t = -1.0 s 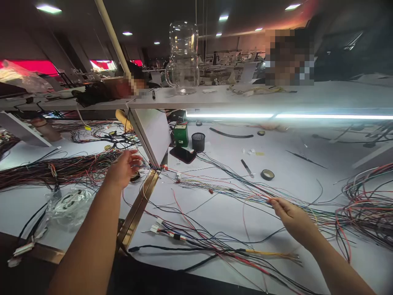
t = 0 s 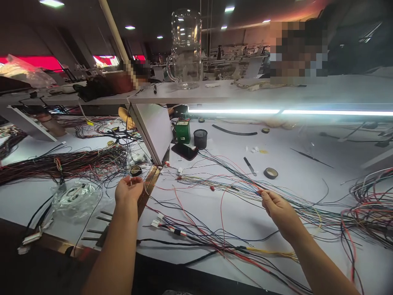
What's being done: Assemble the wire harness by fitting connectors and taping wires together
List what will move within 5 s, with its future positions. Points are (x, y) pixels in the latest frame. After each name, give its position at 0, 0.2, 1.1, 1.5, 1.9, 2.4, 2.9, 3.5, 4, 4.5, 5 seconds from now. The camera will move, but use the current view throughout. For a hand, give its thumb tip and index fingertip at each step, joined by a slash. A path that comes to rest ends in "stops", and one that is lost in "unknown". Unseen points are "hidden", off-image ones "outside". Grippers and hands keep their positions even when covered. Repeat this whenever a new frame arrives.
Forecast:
bunch of thin red and blue wires: (255, 188) (254, 189) (254, 194) (253, 195) (252, 195) (250, 197) (248, 200) (246, 199) (247, 198) (249, 197) (245, 196)
left hand: (130, 178)/(127, 178) (144, 177)/(147, 174) (215, 173)/(214, 176) (204, 183)/(205, 181) (208, 184)/(208, 186) (210, 194)/(215, 188) (215, 174)/(214, 175) (211, 179)/(215, 178) (212, 185)/(213, 174) (199, 188)/(207, 177) (175, 176)/(177, 176)
right hand: (262, 191)/(256, 195) (261, 191)/(255, 195) (261, 200)/(256, 200) (259, 201)/(254, 201) (259, 201)/(255, 202) (258, 201)/(252, 202) (255, 205)/(248, 204) (254, 203)/(249, 203) (256, 203)/(250, 203) (257, 201)/(252, 201) (251, 201)/(247, 202)

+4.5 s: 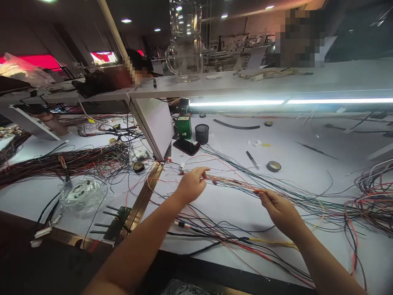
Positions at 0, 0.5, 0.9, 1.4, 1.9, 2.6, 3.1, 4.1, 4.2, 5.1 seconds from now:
bunch of thin red and blue wires: (252, 190) (248, 190) (247, 190) (246, 190) (248, 190) (245, 191) (243, 190) (237, 189) (237, 190) (237, 183)
left hand: (201, 182)/(210, 172) (177, 172)/(180, 172) (192, 178)/(189, 179) (219, 184)/(221, 188) (223, 203)/(223, 202) (228, 191)/(233, 199) (243, 204)/(244, 205) (231, 180)/(228, 177) (232, 179)/(228, 176) (179, 167)/(184, 169)
right hand: (260, 194)/(255, 194) (254, 194)/(250, 195) (253, 194)/(250, 196) (254, 193)/(249, 196) (253, 192)/(249, 194) (251, 193)/(245, 196) (249, 194)/(245, 196) (244, 194)/(241, 199) (243, 196)/(240, 201) (242, 185)/(242, 189)

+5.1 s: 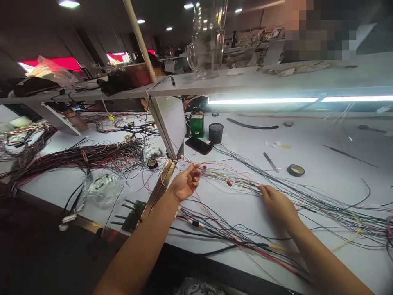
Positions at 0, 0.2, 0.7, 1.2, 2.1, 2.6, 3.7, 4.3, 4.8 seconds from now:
bunch of thin red and blue wires: (255, 186) (251, 189) (229, 183) (234, 199) (236, 196) (243, 198) (235, 199) stops
white plastic connector with dark wires: hidden hidden hidden hidden (177, 213) (190, 226) (190, 219) stops
left hand: (194, 166)/(199, 167) (186, 167)/(189, 167) (189, 158)/(194, 164) (172, 185)/(187, 185) (175, 210)/(180, 207) (190, 224)/(195, 224) (189, 212)/(195, 217) stops
right hand: (260, 189)/(258, 192) (257, 188)/(257, 183) (198, 179)/(197, 177) (206, 210)/(205, 216) (194, 223)/(192, 225) (195, 217)/(195, 220) (204, 214)/(203, 216) (201, 217)/(202, 222) (205, 220)/(206, 223)

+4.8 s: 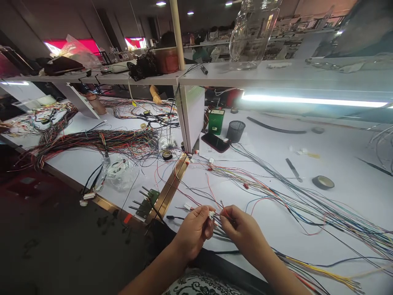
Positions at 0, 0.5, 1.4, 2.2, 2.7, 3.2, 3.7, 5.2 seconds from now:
bunch of thin red and blue wires: (259, 199) (260, 197) (258, 198) (260, 195) (266, 195) (266, 195) (265, 196) (264, 198)
left hand: (208, 206)/(213, 212) (208, 205)/(214, 213) (207, 206)/(213, 208) (213, 209)/(214, 205) (214, 212)/(214, 209) (215, 213)/(216, 212) stops
right hand: (223, 218)/(223, 221) (225, 218)/(223, 220) (224, 221)/(224, 225) (226, 219)/(223, 221) (225, 219)/(220, 221) (225, 219)/(221, 220) (223, 217)/(216, 216) (227, 222)/(224, 225)

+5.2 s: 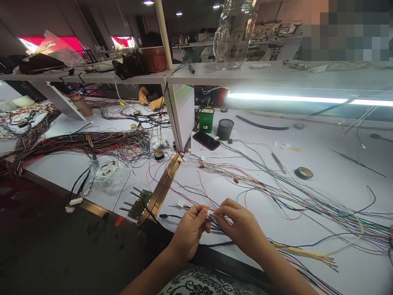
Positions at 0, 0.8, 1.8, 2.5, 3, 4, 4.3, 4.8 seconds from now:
white plastic connector with dark wires: (209, 213) (207, 212) (206, 209) (201, 206) (198, 198) (186, 192) stops
left hand: (207, 208)/(208, 209) (209, 211)/(208, 210) (208, 209)/(210, 209) (201, 209)/(204, 204) (199, 199)/(205, 197) (185, 191)/(189, 190) (183, 193)/(190, 190) (183, 194)/(186, 192)
right hand: (218, 215)/(215, 219) (214, 215)/(211, 220) (215, 212)/(214, 216) (207, 210)/(202, 207) (204, 203)/(203, 207) (218, 213)/(217, 216) stops

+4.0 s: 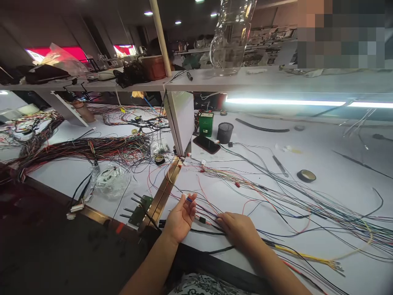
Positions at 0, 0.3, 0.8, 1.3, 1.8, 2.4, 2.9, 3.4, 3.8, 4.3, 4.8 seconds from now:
right hand: (220, 219)/(219, 222) (221, 219)/(219, 222) (222, 219)/(219, 222) (223, 220)/(219, 222) (222, 219)/(219, 223) (221, 219)/(218, 222) (221, 219)/(220, 223) (222, 220)/(219, 222) (223, 221)/(217, 216) (199, 216)/(199, 210) (225, 221)/(230, 228)

